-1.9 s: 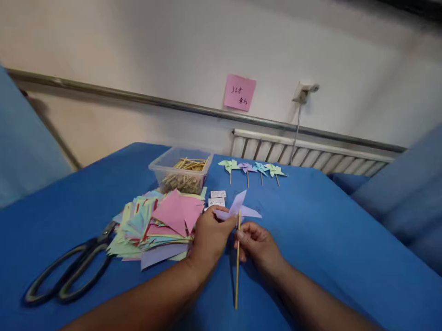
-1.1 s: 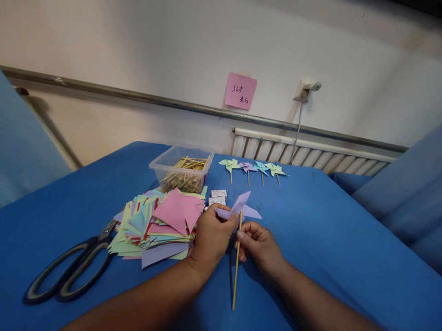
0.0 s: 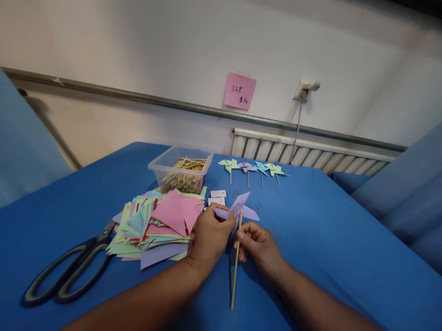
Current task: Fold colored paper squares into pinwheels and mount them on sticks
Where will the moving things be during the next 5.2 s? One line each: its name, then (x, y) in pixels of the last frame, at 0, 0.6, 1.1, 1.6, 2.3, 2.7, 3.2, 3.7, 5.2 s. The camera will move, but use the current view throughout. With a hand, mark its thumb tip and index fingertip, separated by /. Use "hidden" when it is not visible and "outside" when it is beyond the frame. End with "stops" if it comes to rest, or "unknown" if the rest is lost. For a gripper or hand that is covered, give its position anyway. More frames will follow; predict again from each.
purple paper pinwheel: (238, 210) (239, 209) (240, 210) (240, 210) (236, 205) (238, 196) (230, 191) (226, 193) (226, 194)
wooden stick: (236, 260) (236, 260) (236, 260) (235, 259) (231, 252) (232, 238) (243, 233) (233, 207) (242, 230)
left hand: (236, 215)/(231, 215) (237, 216)/(232, 216) (236, 216)/(233, 216) (235, 216)/(233, 216) (234, 211)/(231, 210) (238, 202)/(233, 203) (233, 195)/(227, 197) (230, 197)/(225, 203) (231, 198)/(224, 200)
right hand: (238, 232)/(238, 239) (239, 233)/(237, 238) (240, 233)/(238, 239) (238, 232)/(238, 238) (234, 225)/(235, 232) (236, 213)/(235, 220) (241, 205)/(241, 201) (231, 206)/(229, 196) (234, 207)/(230, 198)

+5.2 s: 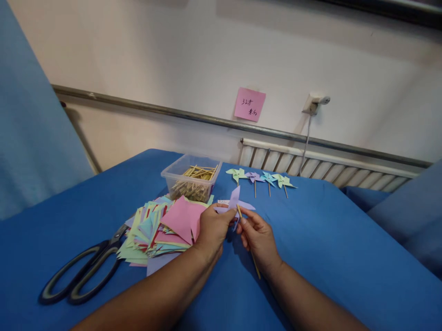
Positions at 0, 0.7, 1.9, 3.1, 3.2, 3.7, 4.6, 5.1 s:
wooden stick: (249, 243) (249, 243) (249, 244) (249, 243) (249, 243) (249, 242) (241, 219) (241, 222)
right hand: (242, 218)/(238, 208) (241, 219)/(238, 209) (243, 219)/(239, 209) (242, 220)/(238, 210) (242, 220)/(239, 212) (241, 220)/(239, 214) (241, 221)/(238, 214) (243, 224)/(238, 222)

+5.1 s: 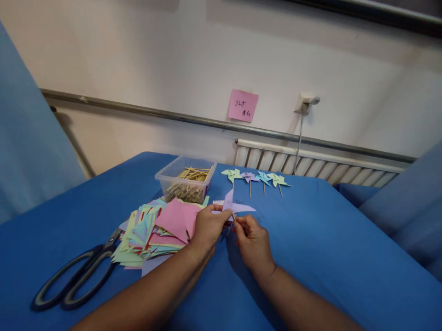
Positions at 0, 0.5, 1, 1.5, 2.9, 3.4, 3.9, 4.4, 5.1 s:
purple paper pinwheel: (229, 206) (231, 206) (230, 207) (234, 204) (240, 205) (239, 204) (234, 209) stops
wooden stick: (235, 222) (235, 219) (234, 221) (238, 216) (250, 245) (249, 245) (246, 250) (239, 250) (244, 249)
right hand: (237, 224)/(232, 222) (237, 222)/(235, 224) (235, 224)/(235, 228) (238, 217)/(238, 222) (243, 217)/(241, 216) (244, 216)/(241, 218) (239, 220)/(236, 225) (235, 221)/(236, 215) (243, 214)/(243, 224)

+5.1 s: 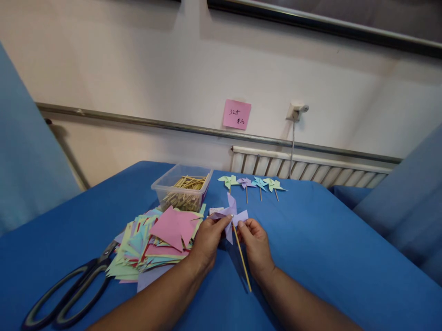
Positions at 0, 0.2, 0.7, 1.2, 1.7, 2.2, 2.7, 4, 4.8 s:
purple paper pinwheel: (231, 216) (232, 216) (225, 210) (223, 211) (225, 205) (290, 182) (285, 183) stops
wooden stick: (242, 257) (240, 257) (228, 253) (225, 252) (231, 244) (292, 197) (290, 194) (295, 194) (295, 195)
left hand: (233, 216)/(234, 217) (233, 217)/(234, 214) (226, 212)/(226, 221) (225, 210)/(223, 220) (226, 209)/(225, 211) (245, 236)/(243, 230) (244, 239)/(245, 236) (244, 242)/(246, 238) (245, 241)/(247, 238)
right hand: (240, 222)/(240, 231) (239, 222)/(241, 231) (221, 240)/(227, 245) (218, 242)/(224, 248) (227, 257)/(235, 262) (291, 200)/(292, 201) (293, 197)/(295, 196) (301, 199)/(304, 199) (298, 199)/(302, 201)

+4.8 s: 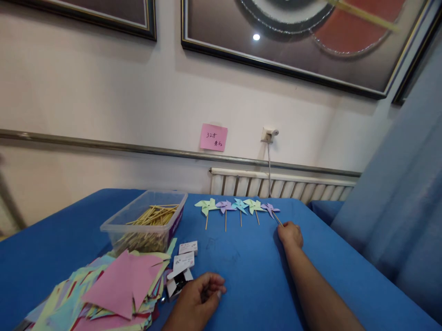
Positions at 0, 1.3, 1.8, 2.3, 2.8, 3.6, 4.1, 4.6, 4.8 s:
wooden stick: (278, 220) (283, 230) stops
pink paper square: (124, 281) (124, 281) (124, 281) (124, 281) (124, 281) (117, 265) (133, 282) (111, 267) (120, 265)
left hand: (222, 292)/(225, 286) (146, 215)/(143, 217) unknown
right hand: (282, 224)/(286, 225) (183, 311)/(181, 308) (185, 316)/(178, 312) (185, 317)/(177, 314) (185, 320)/(177, 318) (187, 325)/(178, 322) (187, 326)/(178, 323) (184, 324)/(179, 322) (182, 311)/(183, 311)

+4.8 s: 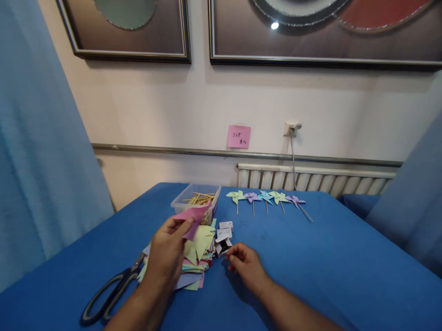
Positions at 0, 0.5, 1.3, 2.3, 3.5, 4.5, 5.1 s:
pink paper square: (193, 218) (253, 249) (256, 243) (239, 235) (241, 239) (246, 241) (247, 240)
left hand: (194, 219)/(192, 217) (251, 242)/(252, 241) (255, 252)/(252, 245) (238, 235)/(239, 230) (241, 239)/(244, 233) (250, 250)/(250, 242) (249, 248)/(250, 243)
right hand: (227, 256)/(228, 257) (269, 233)/(255, 239) (256, 244)/(253, 238) (259, 244)/(258, 232) (253, 255)/(249, 252) (256, 249)/(254, 257) (255, 249)/(254, 258)

